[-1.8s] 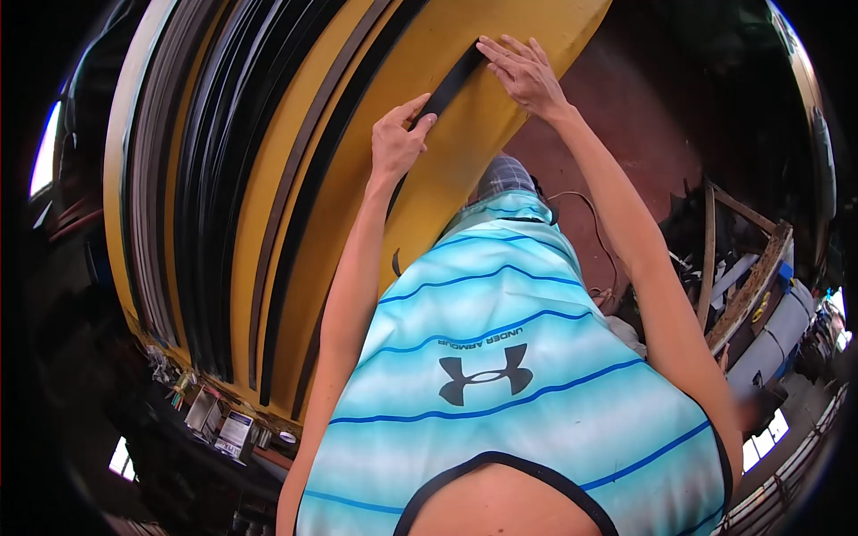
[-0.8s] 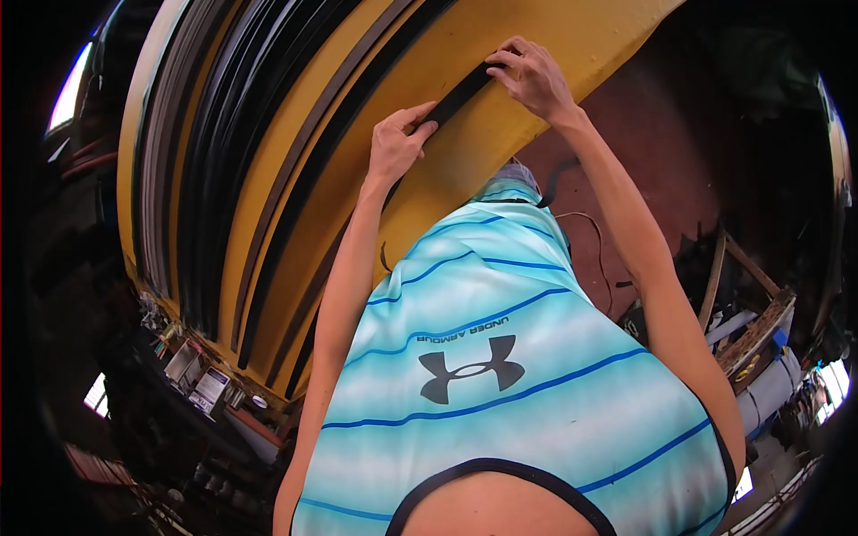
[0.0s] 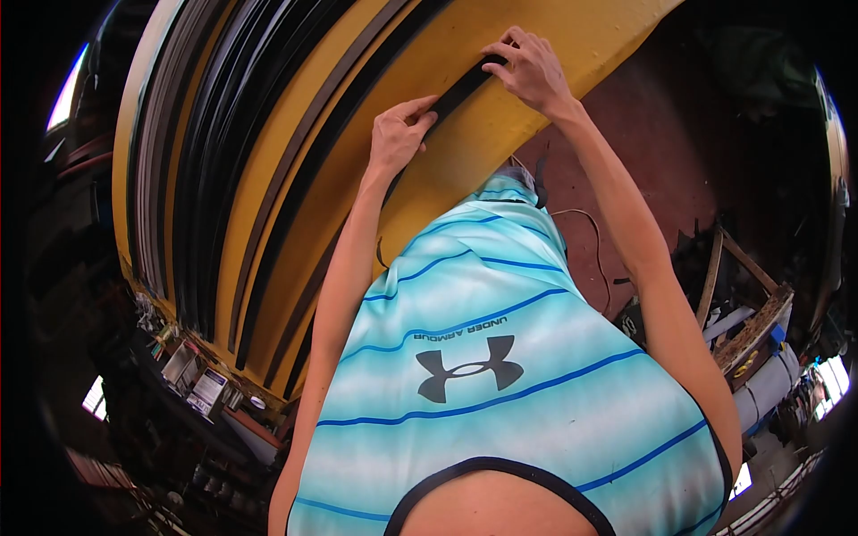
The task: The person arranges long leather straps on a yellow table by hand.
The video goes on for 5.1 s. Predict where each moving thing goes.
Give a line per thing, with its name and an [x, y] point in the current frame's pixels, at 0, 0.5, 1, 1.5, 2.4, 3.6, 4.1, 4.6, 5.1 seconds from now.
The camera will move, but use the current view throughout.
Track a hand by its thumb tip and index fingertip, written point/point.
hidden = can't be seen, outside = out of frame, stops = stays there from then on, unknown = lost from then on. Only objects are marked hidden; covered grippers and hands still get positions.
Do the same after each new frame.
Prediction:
long two-layer dark leather strap: [442, 106] [444, 106] [438, 114] [439, 111] [448, 103] [403, 145] [406, 145] [424, 136] [423, 137]
left hand: [434, 115]/[434, 98] [433, 117]/[434, 100] [435, 117]/[434, 101] [435, 115]/[433, 100] [442, 110]/[423, 110] [399, 155]/[392, 166] [398, 153]/[394, 150] [418, 144]/[412, 158] [419, 146]/[409, 160]
right hand: [487, 67]/[487, 53] [482, 75]/[486, 50] [450, 137]/[442, 98] unknown

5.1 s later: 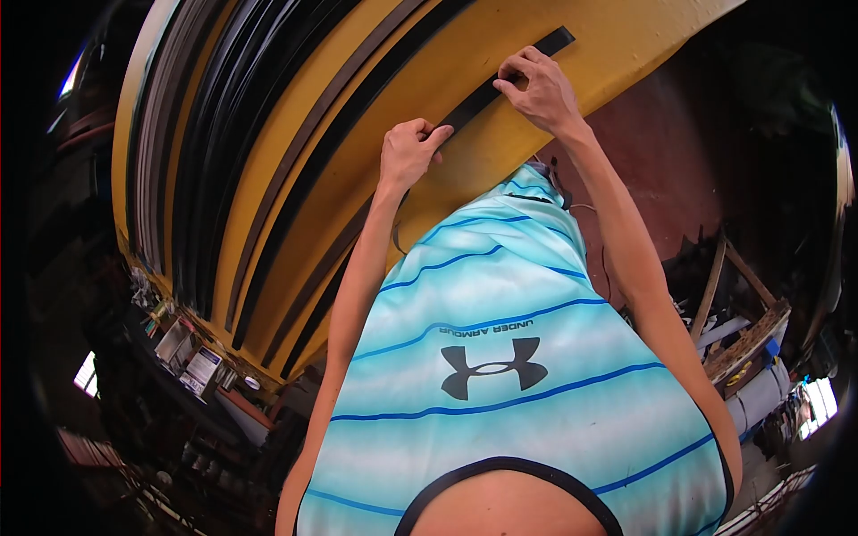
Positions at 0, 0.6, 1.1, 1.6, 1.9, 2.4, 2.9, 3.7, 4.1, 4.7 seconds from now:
right hand: [499, 83]/[507, 74] [492, 90]/[504, 84] [488, 92]/[506, 85] [488, 91]/[506, 84] [488, 92]/[505, 84] [487, 91]/[504, 84] [487, 92]/[502, 85] [456, 112]/[472, 56] [458, 122]/[461, 70] [516, 84]/[505, 50]

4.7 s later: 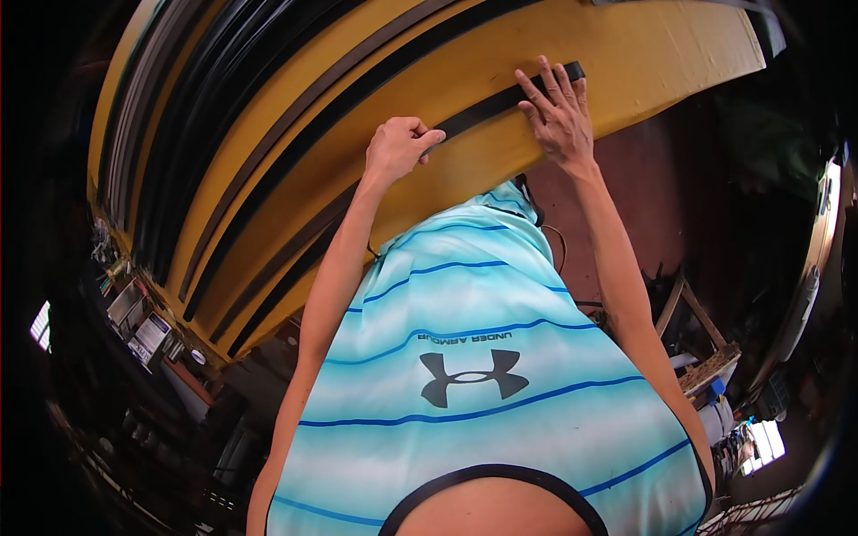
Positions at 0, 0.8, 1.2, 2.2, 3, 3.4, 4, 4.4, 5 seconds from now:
long two-layer dark leather strap: [450, 127] [447, 126] [448, 125] [419, 153] [387, 195] [358, 214] [466, 120] [489, 104] [480, 110]
left hand: [440, 135]/[426, 148] [442, 132]/[426, 145] [440, 132]/[426, 145] [411, 162]/[396, 170] [390, 194]/[378, 199] [373, 207]/[361, 207] [454, 125]/[442, 138] [480, 103]/[464, 115] [480, 120]/[457, 130]
right hand: [520, 105]/[518, 71] [473, 127]/[453, 107] [523, 104]/[505, 79] [613, 119]/[606, 89] [637, 237]/[658, 228] [596, 388]/[596, 376] [608, 53]/[617, 42] [526, 83]/[531, 71] [514, 89]/[519, 77]

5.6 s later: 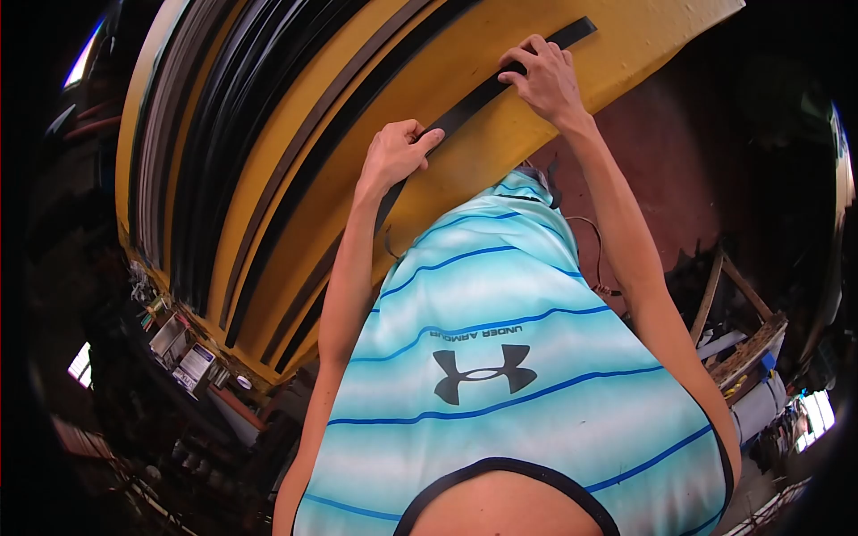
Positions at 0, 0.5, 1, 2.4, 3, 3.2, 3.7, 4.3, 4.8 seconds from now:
long two-layer dark leather strap: [446, 123] [444, 128] [441, 132] [449, 132] [445, 133] [436, 145] [446, 134] [442, 140] [447, 132]
right hand: [504, 74]/[507, 62] [493, 87]/[490, 84] [477, 98]/[493, 84] [485, 97]/[501, 85] [472, 112]/[472, 95] [445, 166]/[428, 130] [526, 77]/[524, 39] [478, 124]/[457, 107] [496, 108]/[477, 92]

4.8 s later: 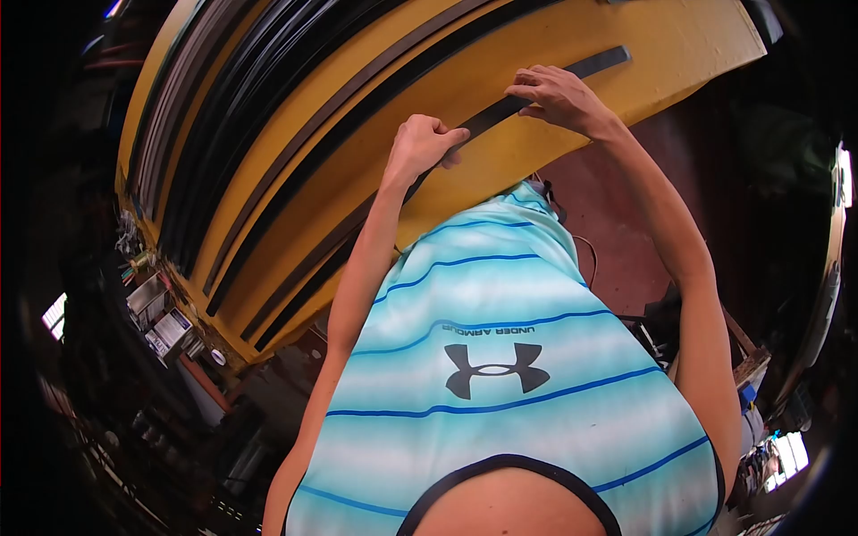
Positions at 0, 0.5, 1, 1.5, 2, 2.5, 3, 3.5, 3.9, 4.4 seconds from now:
long two-layer dark leather strap: [473, 126] [457, 141] [445, 145] [465, 134] [475, 132] [471, 133] [467, 134] stops
left hand: [466, 134]/[451, 147] [448, 127]/[423, 139] [437, 157]/[420, 167] [457, 139]/[447, 150] [469, 140]/[455, 151] [465, 140]/[448, 153] [462, 141]/[448, 152] stops
right hand: [524, 111]/[509, 92] [529, 111]/[516, 91] [545, 102]/[529, 80] [513, 106]/[518, 99] [518, 106]/[528, 96] [514, 105]/[522, 98] [508, 116]/[524, 102] [519, 112]/[521, 103] [501, 119]/[517, 103] [496, 123]/[519, 104]

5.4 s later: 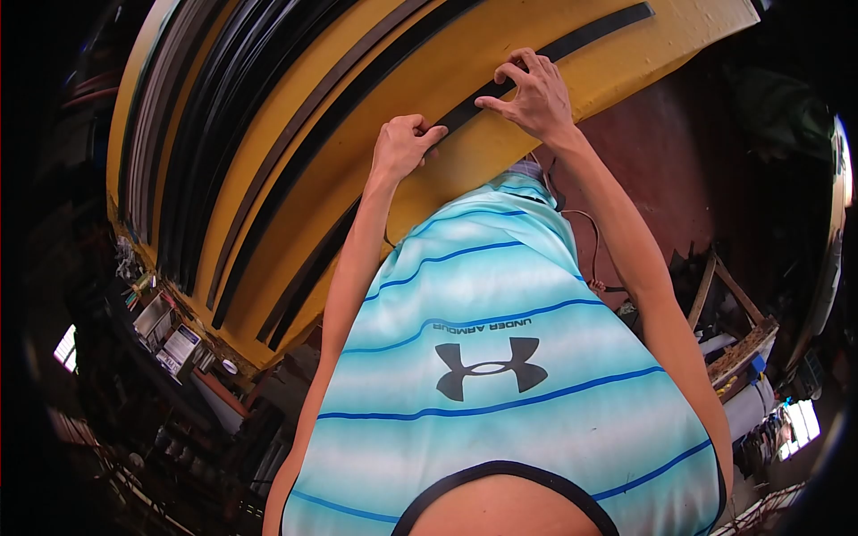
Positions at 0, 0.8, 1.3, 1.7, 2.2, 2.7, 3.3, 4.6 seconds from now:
long two-layer dark leather strap: [450, 121] [442, 130] [448, 122] [450, 123] [427, 139] [412, 148] [423, 135] [417, 149]
left hand: [446, 129]/[432, 141] [443, 127]/[430, 141] [440, 130]/[429, 142] [449, 130]/[430, 135] [418, 147]/[415, 148] [406, 153]/[400, 165] [417, 147]/[406, 156] [413, 157]/[401, 166]
right hand: [481, 102]/[505, 81] [451, 158]/[434, 116] [535, 79]/[527, 45] [485, 121]/[464, 97] [459, 127]/[445, 108] [468, 110]/[449, 101] [453, 106]/[458, 94] [446, 121]/[459, 97]

